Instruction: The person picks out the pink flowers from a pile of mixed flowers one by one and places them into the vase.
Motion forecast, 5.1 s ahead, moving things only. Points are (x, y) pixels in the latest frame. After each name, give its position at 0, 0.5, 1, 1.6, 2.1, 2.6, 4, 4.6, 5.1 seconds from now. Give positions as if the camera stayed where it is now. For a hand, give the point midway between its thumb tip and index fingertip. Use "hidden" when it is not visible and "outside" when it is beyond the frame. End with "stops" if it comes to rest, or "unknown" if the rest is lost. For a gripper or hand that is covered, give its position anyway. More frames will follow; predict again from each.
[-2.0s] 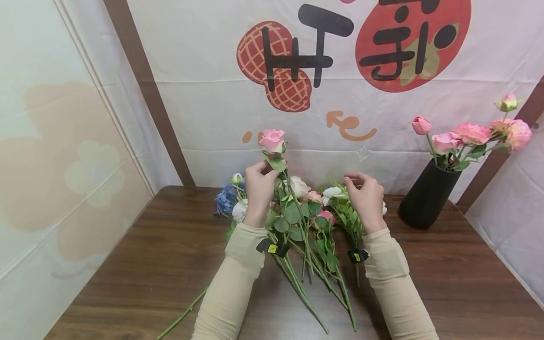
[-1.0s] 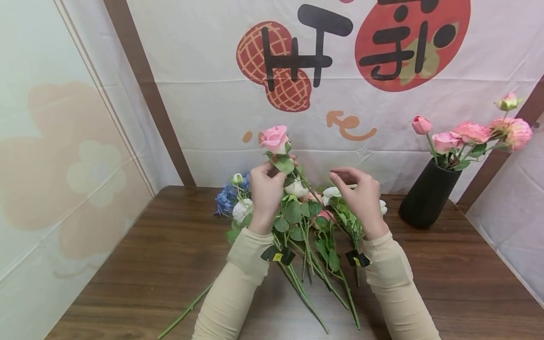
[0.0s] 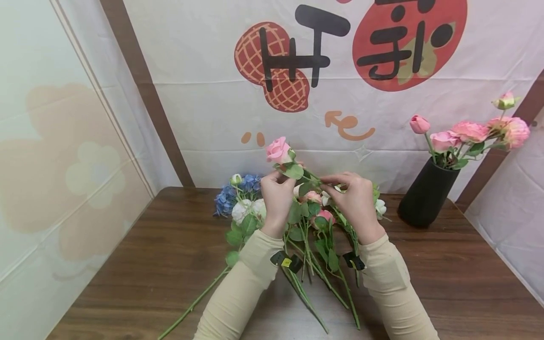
light pink rose: (280, 152) (281, 154) (283, 151) (290, 142) (313, 120) (337, 103) (466, 46) (485, 49) (475, 67)
left hand: (290, 165) (292, 166) (278, 165) (247, 174) (232, 177) (220, 181) (213, 192) (206, 197) (197, 199)
right hand: (309, 183) (311, 183) (314, 180) (321, 169) (343, 152) (359, 138) (445, 113) (452, 115) (445, 124)

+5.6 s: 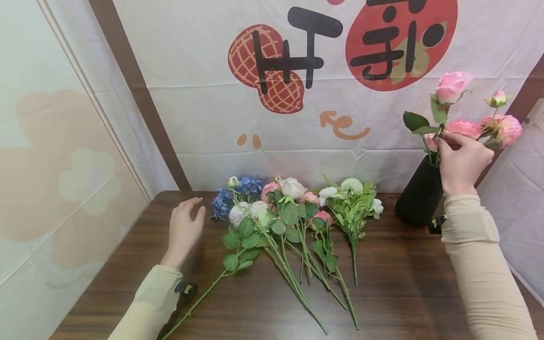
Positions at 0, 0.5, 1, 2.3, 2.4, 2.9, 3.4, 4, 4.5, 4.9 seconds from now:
light pink rose: (451, 89) (447, 97) (430, 104) (438, 112) (439, 113) (433, 115) (431, 119) (443, 118) stops

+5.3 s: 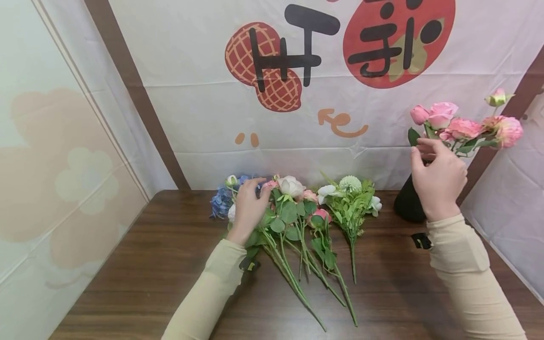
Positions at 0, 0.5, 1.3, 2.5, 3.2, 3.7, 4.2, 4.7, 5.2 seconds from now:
deep pink rose: (320, 217) (320, 217) (320, 217) hidden (328, 217) (325, 210) (318, 200) (300, 182) (291, 175)
left hand: (257, 182) (276, 189) (299, 212) (315, 221) (313, 226) (307, 229) (301, 220) (288, 202) (284, 196)
right hand: (405, 141) (365, 165) (337, 187) (331, 192) (332, 192) (333, 191) (331, 192) (325, 191) (318, 187)

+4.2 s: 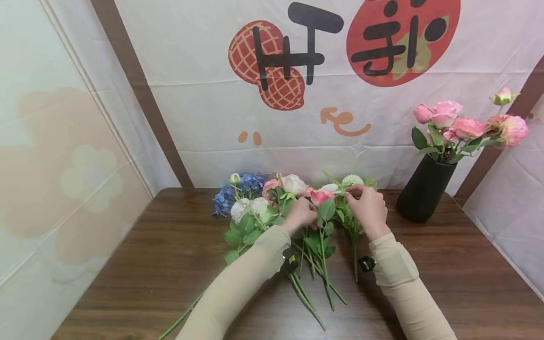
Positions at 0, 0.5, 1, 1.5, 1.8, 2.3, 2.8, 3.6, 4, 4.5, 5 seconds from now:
deep pink rose: (320, 198) (302, 181) (294, 174) (287, 164) (284, 158) (279, 153) (277, 154) (281, 156) (286, 158) (309, 144) (340, 126)
left hand: (303, 218) (291, 200) (286, 194) (285, 184) (285, 176) (288, 168) (292, 165) (297, 167) (278, 167) (255, 174) (236, 180)
right hand: (333, 190) (327, 189) (321, 185) (315, 181) (310, 178) (304, 177) (304, 179) (306, 179) (311, 177) (333, 163) (360, 147)

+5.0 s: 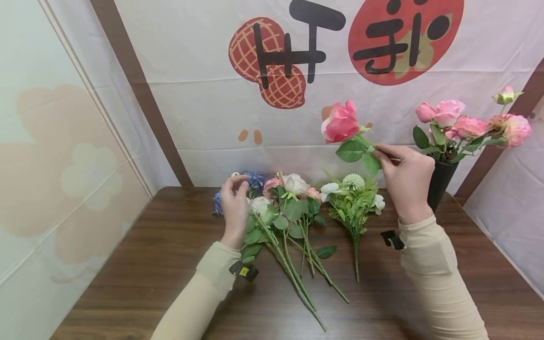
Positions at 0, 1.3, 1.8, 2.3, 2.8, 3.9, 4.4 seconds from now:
deep pink rose: (342, 125) (445, 71) (480, 55) (501, 56) (520, 63) (506, 86) (497, 97)
left hand: (236, 179) (203, 192) (196, 197) (195, 201) (194, 207) unknown
right hand: (362, 146) (440, 109) (461, 97) (468, 95) (478, 105) (465, 126) (457, 131)

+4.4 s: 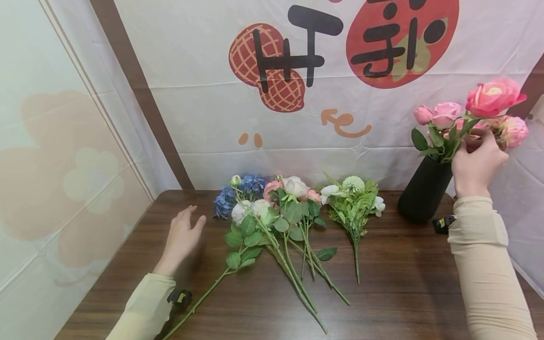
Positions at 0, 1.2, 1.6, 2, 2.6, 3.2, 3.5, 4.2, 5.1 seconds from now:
deep pink rose: (493, 99) (475, 110) (479, 111) (475, 115) (465, 124) (463, 129) (463, 129) (468, 130) (468, 130)
right hand: (455, 133) (453, 128) (456, 130) (451, 135) (441, 144) (438, 150) (439, 151) (448, 149) (405, 155)

